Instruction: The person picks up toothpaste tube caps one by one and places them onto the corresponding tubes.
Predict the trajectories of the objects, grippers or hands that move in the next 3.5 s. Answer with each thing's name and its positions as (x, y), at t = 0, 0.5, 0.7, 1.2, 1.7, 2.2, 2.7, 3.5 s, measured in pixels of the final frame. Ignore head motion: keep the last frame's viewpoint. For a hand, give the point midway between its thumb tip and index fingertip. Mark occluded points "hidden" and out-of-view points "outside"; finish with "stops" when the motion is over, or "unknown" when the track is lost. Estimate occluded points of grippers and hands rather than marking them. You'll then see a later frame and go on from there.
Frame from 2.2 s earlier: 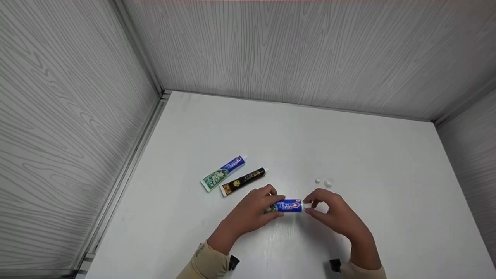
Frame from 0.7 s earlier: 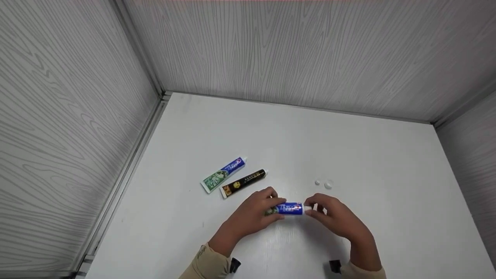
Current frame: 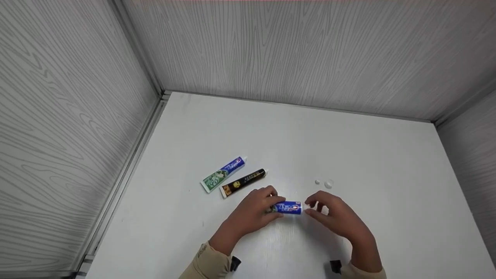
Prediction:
blue and green toothpaste tube: (278, 207) (275, 208) (274, 209) (271, 210) stops
small white cap: (306, 208) (303, 212) (301, 213) (296, 215) stops
left hand: (281, 204) (278, 205) (277, 205) (273, 206) (272, 206) (272, 204) (267, 197) (252, 173)
right hand: (302, 205) (303, 204) (304, 205) (305, 204) (307, 201) (322, 187) (330, 183) (332, 183)

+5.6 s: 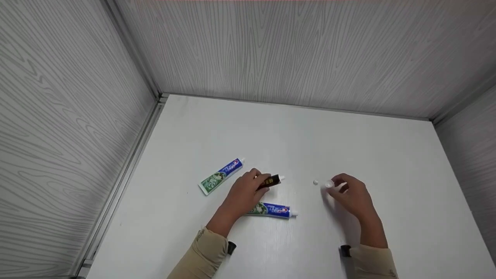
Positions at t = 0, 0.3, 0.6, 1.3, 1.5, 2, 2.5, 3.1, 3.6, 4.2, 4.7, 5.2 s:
black toothpaste tube: (262, 184) (265, 187) (268, 188) (272, 192) (272, 193) (274, 197) (276, 200) stops
large white cap: (329, 184) (328, 185) (328, 186) (325, 188) (323, 188) (312, 194) (305, 197) (302, 198) stops
left hand: (267, 178) (271, 181) (273, 183) (277, 188) (278, 190) (280, 193) (281, 195) stops
right hand: (325, 183) (324, 183) (323, 185) (320, 186) (318, 186) (308, 192) (298, 196) (297, 196) (296, 197) (294, 196) (295, 194) (302, 193)

